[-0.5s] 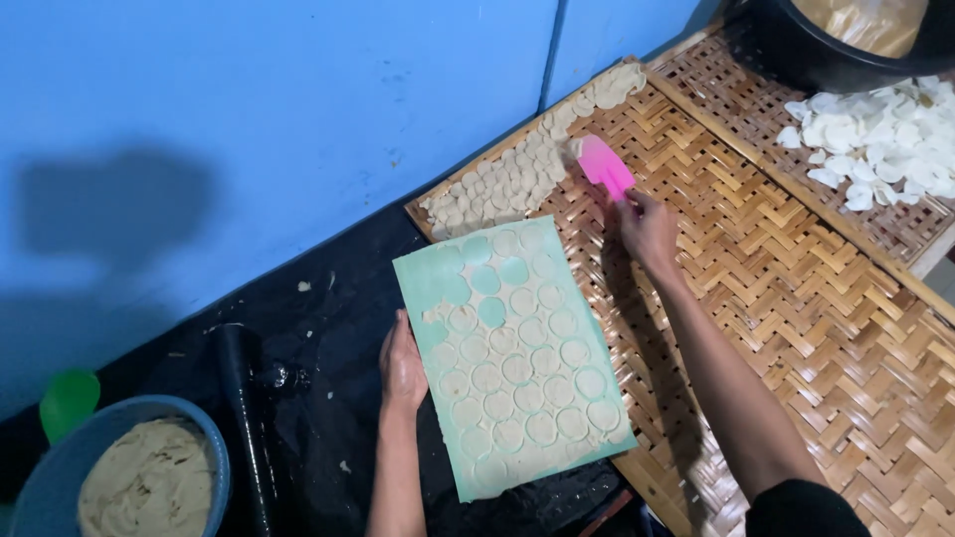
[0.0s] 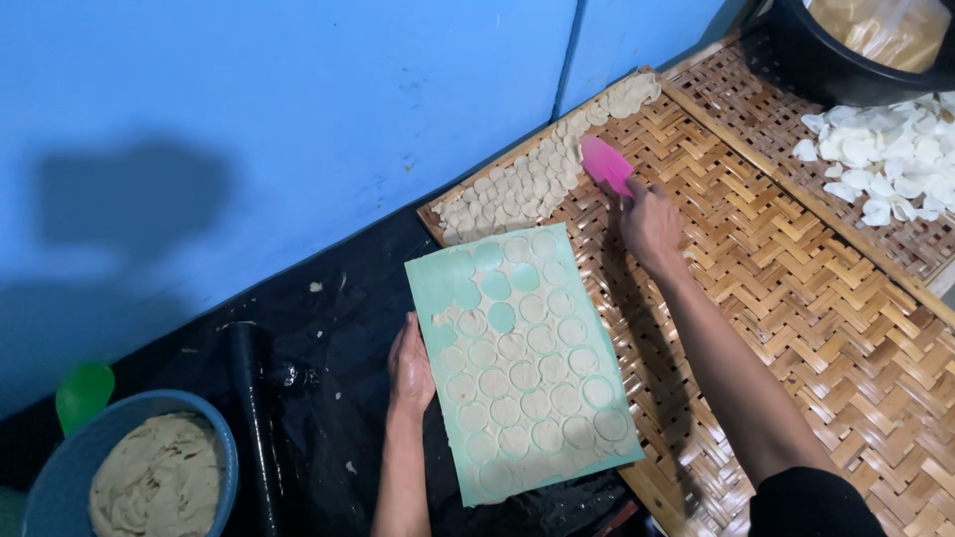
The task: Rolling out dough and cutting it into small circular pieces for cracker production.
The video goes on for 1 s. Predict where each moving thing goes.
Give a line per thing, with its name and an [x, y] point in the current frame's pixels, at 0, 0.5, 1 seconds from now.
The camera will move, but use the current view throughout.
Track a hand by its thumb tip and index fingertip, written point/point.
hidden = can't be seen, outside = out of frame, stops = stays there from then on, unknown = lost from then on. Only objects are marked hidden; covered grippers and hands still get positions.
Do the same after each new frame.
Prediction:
pink spatula: [607, 166] [585, 233] [590, 322]
right hand: [623, 199]/[629, 182] [615, 286]/[617, 257] [623, 373]/[625, 345]

